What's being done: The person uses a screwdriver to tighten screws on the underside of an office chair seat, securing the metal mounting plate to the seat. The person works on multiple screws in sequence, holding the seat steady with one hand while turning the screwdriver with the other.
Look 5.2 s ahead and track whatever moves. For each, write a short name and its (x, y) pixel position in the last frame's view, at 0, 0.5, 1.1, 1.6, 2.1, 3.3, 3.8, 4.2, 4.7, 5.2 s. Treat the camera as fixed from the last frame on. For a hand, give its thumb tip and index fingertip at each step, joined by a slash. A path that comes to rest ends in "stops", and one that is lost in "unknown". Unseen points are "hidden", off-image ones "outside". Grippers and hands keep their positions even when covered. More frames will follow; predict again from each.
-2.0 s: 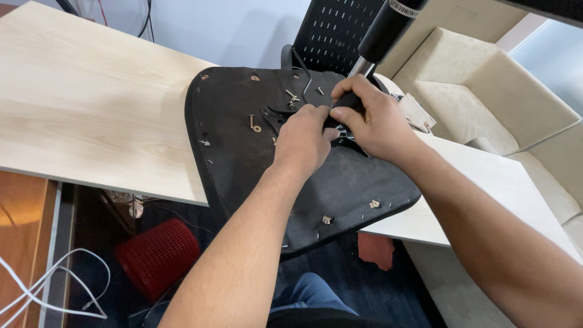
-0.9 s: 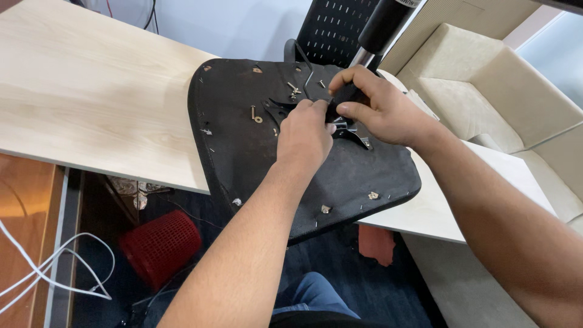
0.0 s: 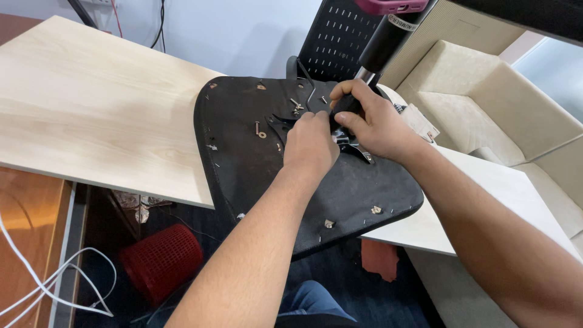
black-handled screwdriver: (335, 118) (337, 113) (326, 120) (324, 123) (323, 128) (353, 194) (351, 204) (359, 199) (369, 189) (359, 218)
left hand: (329, 136)/(325, 124) (324, 136)/(330, 121) (329, 139)/(325, 122) (331, 141)/(327, 123) (328, 145)/(325, 125) (246, 149)/(241, 133) (245, 155)/(224, 129) (251, 165)/(224, 140) (265, 178)/(235, 151) (247, 144)/(200, 108)
right hand: (338, 117)/(334, 97) (334, 115)/(344, 99) (327, 117)/(331, 101) (328, 122)/(329, 102) (331, 128)/(333, 104) (381, 175)/(373, 181) (377, 187)/(365, 197) (384, 182)/(371, 192) (399, 175)/(393, 185) (381, 193)/(376, 206)

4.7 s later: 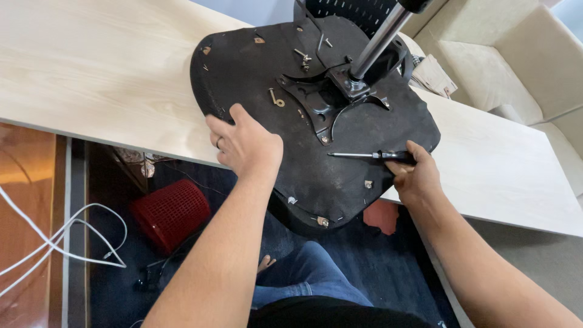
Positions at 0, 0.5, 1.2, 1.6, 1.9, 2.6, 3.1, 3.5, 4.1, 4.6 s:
black-handled screwdriver: (377, 156) (365, 187) (371, 183) (385, 175) (384, 178) (379, 153) (379, 141) (387, 141) (389, 148) (377, 154)
left hand: (266, 141)/(233, 109) (247, 101)/(192, 55) (239, 112)/(178, 94) (246, 135)/(179, 125) (253, 137)/(192, 119) (294, 111)/(279, 91) (287, 104)/(271, 80) (292, 101)/(280, 80) (291, 91)/(289, 80) (295, 112)/(296, 103)
right hand: (411, 142)/(404, 153) (391, 161)/(384, 175) (390, 156)/(385, 167) (401, 146)/(396, 160) (400, 147)/(401, 156) (396, 116)/(394, 128) (389, 103)/(388, 110) (395, 103)/(395, 112) (400, 112)/(398, 120) (400, 122)/(397, 130)

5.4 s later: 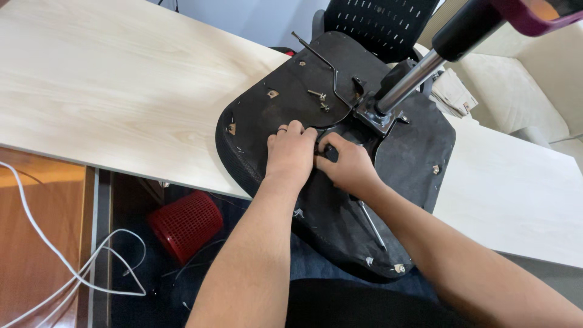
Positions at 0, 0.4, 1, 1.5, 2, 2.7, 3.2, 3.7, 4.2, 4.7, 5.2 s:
black-handled screwdriver: (358, 201) (356, 199) (369, 204) (363, 201) (365, 202) (365, 201) (359, 203) (370, 213) (372, 212) (377, 216) (377, 215)
long brass screw: hidden hidden hidden hidden hidden hidden hidden hidden (327, 131) (306, 129) (311, 134)
brass washer: hidden hidden hidden hidden hidden hidden hidden hidden (327, 133) (305, 131) (311, 136)
left hand: (308, 146)/(310, 139) (305, 139)/(304, 135) (306, 146)/(305, 142) (311, 147)/(313, 148) (317, 145)/(318, 148) (319, 147)/(321, 147) (326, 155)/(330, 146) (334, 147)/(333, 145) (325, 132)/(324, 130) (302, 127)/(305, 129) (303, 128)/(311, 131)
right hand: (313, 160)/(323, 152) (319, 159)/(323, 157) (319, 166)/(325, 161) (324, 155)/(329, 155) (324, 154)/(330, 155) (326, 154)/(330, 155) (325, 144)/(330, 154) (339, 140)/(332, 166) (348, 138)/(340, 165) (364, 139)/(352, 165) (363, 137)/(351, 164)

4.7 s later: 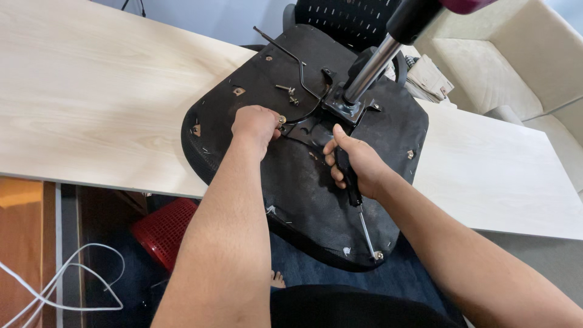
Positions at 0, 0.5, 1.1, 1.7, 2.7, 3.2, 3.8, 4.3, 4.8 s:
black-handled screwdriver: (357, 203) (357, 202) (358, 203) (358, 204) (341, 107) (338, 97) (332, 95) (321, 93) (319, 95)
left hand: (277, 118)/(280, 120) (277, 119)/(287, 122) (303, 131)/(290, 124) (280, 116)/(283, 122) (290, 121)/(295, 119) stops
right hand: (339, 125)/(330, 153) (338, 124)/(328, 152) (336, 124)/(328, 152) (336, 126)/(327, 153) (377, 80)/(399, 64) (367, 72)/(395, 58) (350, 75)/(374, 53) (325, 88)/(340, 62) (324, 86)/(344, 60)

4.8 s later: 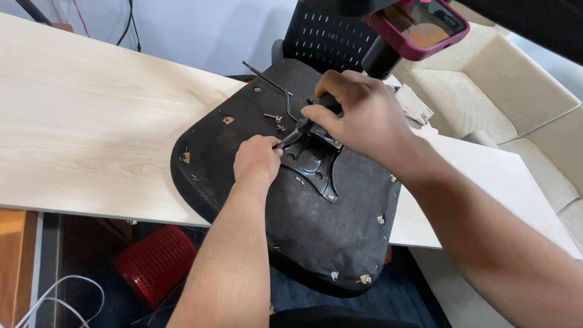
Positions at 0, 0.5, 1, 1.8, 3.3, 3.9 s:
right hand: (309, 116)/(327, 92) (310, 113)/(324, 93) (307, 106)/(321, 79) (315, 103)/(334, 89) (318, 112)/(328, 86) (328, 116)/(328, 87)

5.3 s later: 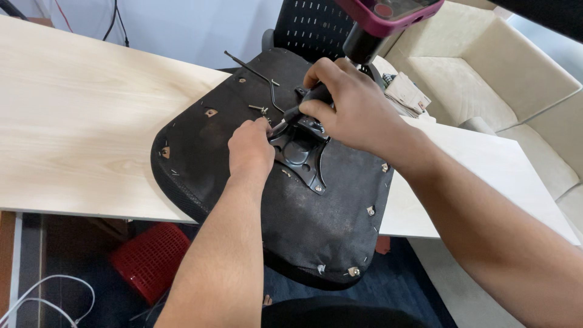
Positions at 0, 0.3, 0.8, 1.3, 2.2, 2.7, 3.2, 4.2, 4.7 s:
black-handled screwdriver: (293, 114) (295, 114) (292, 117) (290, 119) (286, 117) (278, 111) (281, 112) (287, 113) (281, 108)
left hand: (262, 143)/(268, 132) (263, 142)/(268, 129) (261, 143)/(268, 130) (264, 144)/(270, 129) (262, 137)/(267, 121) stops
right hand: (304, 106)/(313, 83) (310, 111)/(312, 84) (300, 107)/(308, 86) (308, 118)/(299, 95) (305, 115)/(323, 115) (303, 100)/(316, 102) unknown

